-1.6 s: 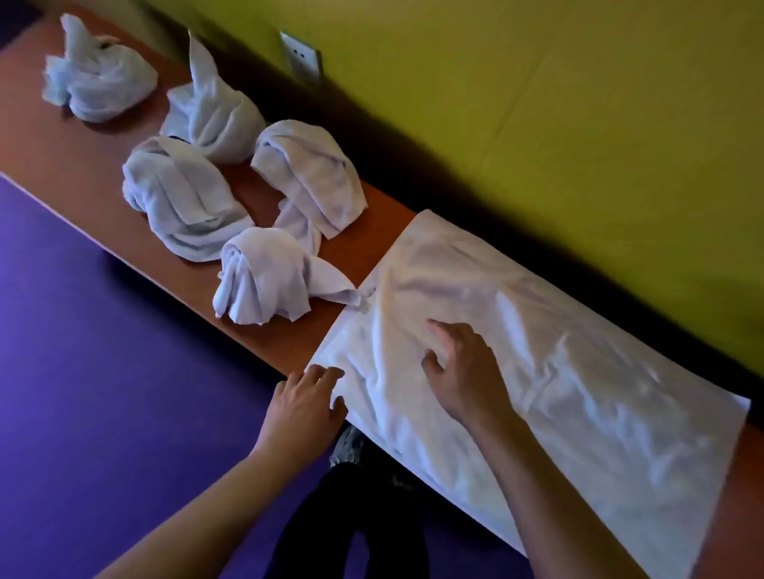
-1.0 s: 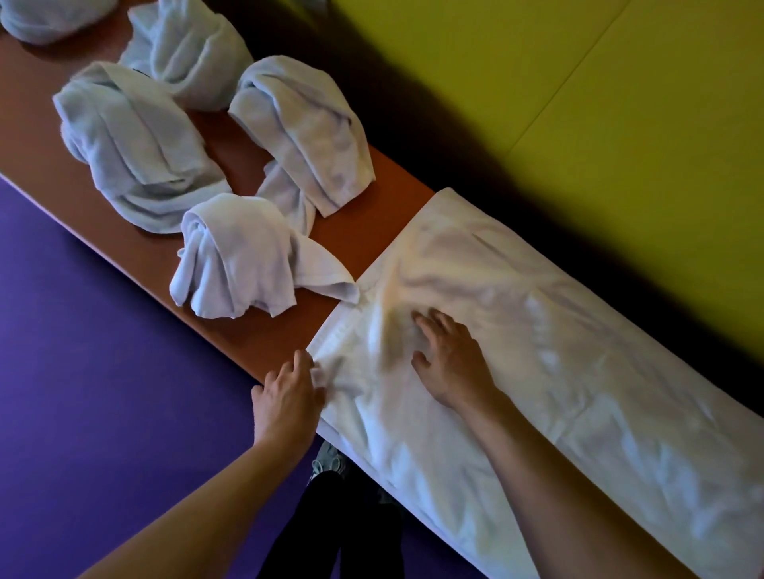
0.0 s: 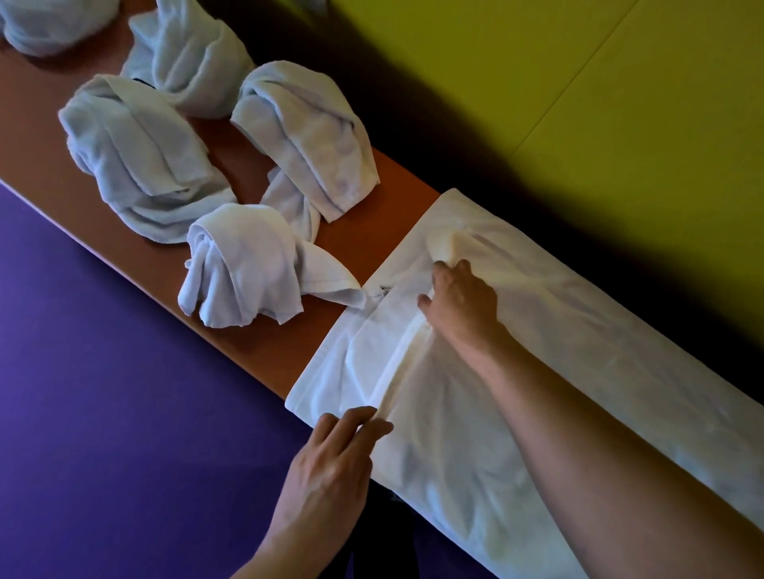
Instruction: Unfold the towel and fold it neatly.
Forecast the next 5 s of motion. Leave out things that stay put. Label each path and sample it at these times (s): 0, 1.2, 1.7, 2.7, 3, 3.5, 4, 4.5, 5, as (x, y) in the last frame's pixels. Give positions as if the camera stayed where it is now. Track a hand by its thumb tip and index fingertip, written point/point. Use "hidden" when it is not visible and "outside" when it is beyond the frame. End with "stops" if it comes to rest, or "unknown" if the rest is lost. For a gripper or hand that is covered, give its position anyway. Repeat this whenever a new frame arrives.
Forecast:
white terry hand towel: (561, 424) (584, 472) (560, 455) (633, 511) (646, 522) (605, 507) (639, 496) (619, 449) (623, 459)
left hand: (352, 451)/(391, 429) outside outside (515, 574)/(501, 563) outside outside (567, 541)/(588, 548) (628, 384)/(612, 379) (562, 455)/(542, 438)
right hand: (422, 290)/(439, 277) outside outside outside outside outside outside outside (671, 520)/(681, 491)

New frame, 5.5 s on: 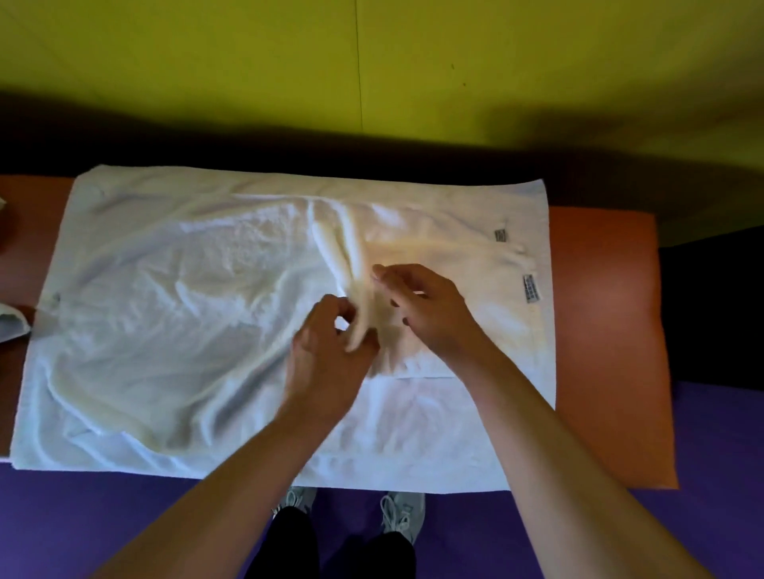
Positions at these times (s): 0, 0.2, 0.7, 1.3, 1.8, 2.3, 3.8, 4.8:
white terry hand towel: (430, 298) (433, 287) (468, 302) (470, 303) (495, 305) (604, 273) (608, 281) (608, 281)
thin white hand towel: (257, 328) (257, 328) (257, 328) (257, 328) (257, 328) (257, 328) (289, 318) (269, 330)
left hand: (372, 332)/(358, 319) (452, 344)/(434, 313) (432, 327)/(415, 309) (443, 320)/(421, 309) (486, 266)/(465, 258) (617, 274)/(599, 225) (447, 472)/(464, 441) (408, 482)/(401, 481)
right hand: (377, 270)/(379, 276) (414, 271)/(429, 268) (517, 286)/(545, 264) (530, 340)/(507, 350) (550, 351)/(562, 336) (655, 313)/(685, 314) (502, 329)/(503, 319) (471, 267)/(478, 282)

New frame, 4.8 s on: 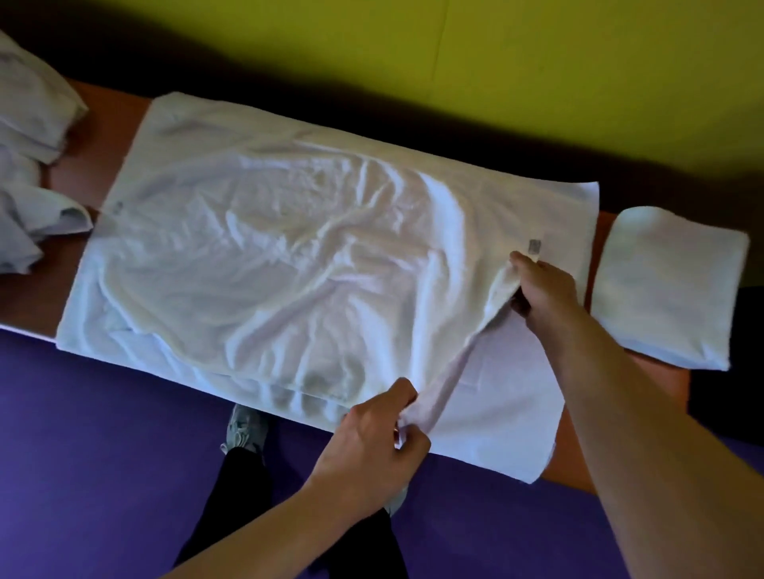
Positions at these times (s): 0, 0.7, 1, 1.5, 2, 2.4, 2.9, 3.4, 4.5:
thin white hand towel: (304, 275) (122, 242) (82, 236) (171, 231) (162, 224) (158, 263) (152, 208) (208, 198) (139, 171)
left hand: (414, 428)/(409, 423) (99, 333)/(90, 371) (43, 313)/(47, 343) (99, 308)/(96, 307) (104, 282)/(88, 304) (76, 342)/(71, 342) (64, 235)/(63, 228) (128, 132)/(123, 138) (113, 247)/(115, 224)
right hand: (511, 252)/(515, 268) (255, 99)/(248, 112) (172, 93)/(161, 102) (257, 243)/(265, 240) (278, 348)/(280, 360) (283, 383)/(291, 383) (301, 250)/(300, 238) (329, 165)/(328, 168) (140, 160)/(163, 158)

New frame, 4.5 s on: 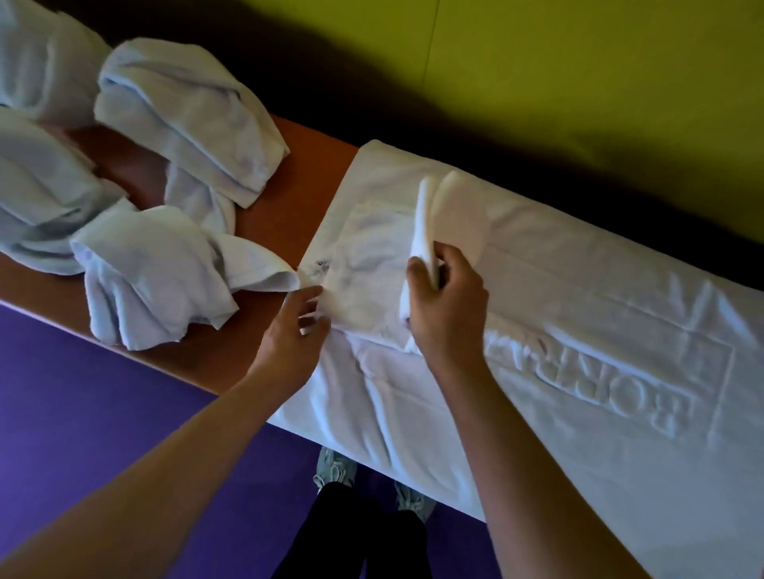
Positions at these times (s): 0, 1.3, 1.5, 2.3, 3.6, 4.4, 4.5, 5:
thin white hand towel: (406, 263) (455, 312) (515, 353) outside outside stops
white towel with embossed lettering: (525, 364) (525, 364) (525, 364) (525, 364) (583, 398) (564, 396) (561, 396) (470, 353)
left hand: (324, 318)/(324, 290) (417, 317)/(409, 316) (469, 349)/(468, 363) outside (715, 578)/(735, 578) outside outside (451, 513)/(476, 562)
right hand: (419, 256)/(426, 248) (493, 315)/(503, 302) (558, 363)/(568, 344) outside outside (760, 386)/(740, 378) outside/(761, 352) (609, 214)/(584, 225)

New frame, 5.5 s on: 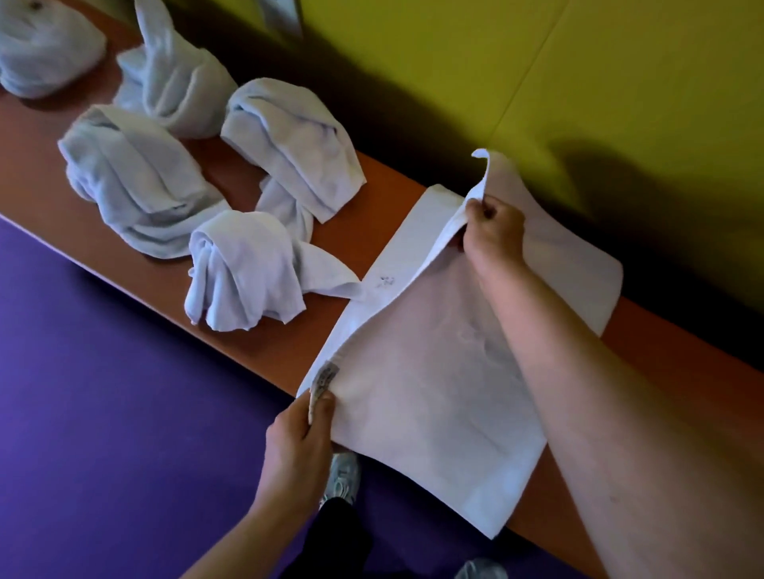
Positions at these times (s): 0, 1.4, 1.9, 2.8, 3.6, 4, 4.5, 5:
white towel with embossed lettering: (460, 352) (507, 392) (495, 465) (519, 398) (504, 384) (503, 368) (520, 389) (525, 398)
left hand: (325, 390)/(340, 414) (382, 485)/(381, 481) (348, 560)/(342, 552) (484, 305)/(465, 314) (512, 424)/(525, 386) (485, 378)/(534, 368) (467, 524)/(477, 468) (473, 510)/(478, 483)
right hand: (473, 202)/(462, 218) (580, 550)/(587, 564) outside (710, 420)/(709, 427) (571, 379)/(573, 352) (596, 418)/(612, 387) (550, 507)/(558, 478) (549, 548)/(558, 505)

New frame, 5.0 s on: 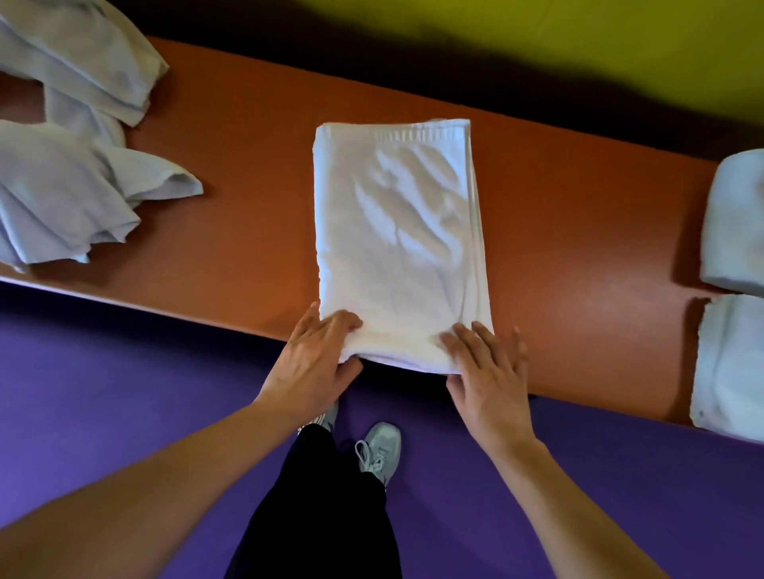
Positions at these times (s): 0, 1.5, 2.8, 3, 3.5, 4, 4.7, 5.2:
white towel with embossed lettering: (400, 245) (382, 303) (553, 252) (577, 247) (662, 241) outside outside outside
left hand: (352, 356)/(357, 332) (321, 276)/(333, 228) (532, 289)/(537, 231) (563, 265)/(541, 206) (679, 233)/(656, 175) outside (711, 212)/(722, 175) (483, 157)/(474, 127)
right hand: (456, 376)/(452, 333) (439, 370)/(436, 378) (581, 289)/(621, 249) (639, 265)/(673, 250) outside outside (756, 213)/outside (550, 146)/(560, 105)

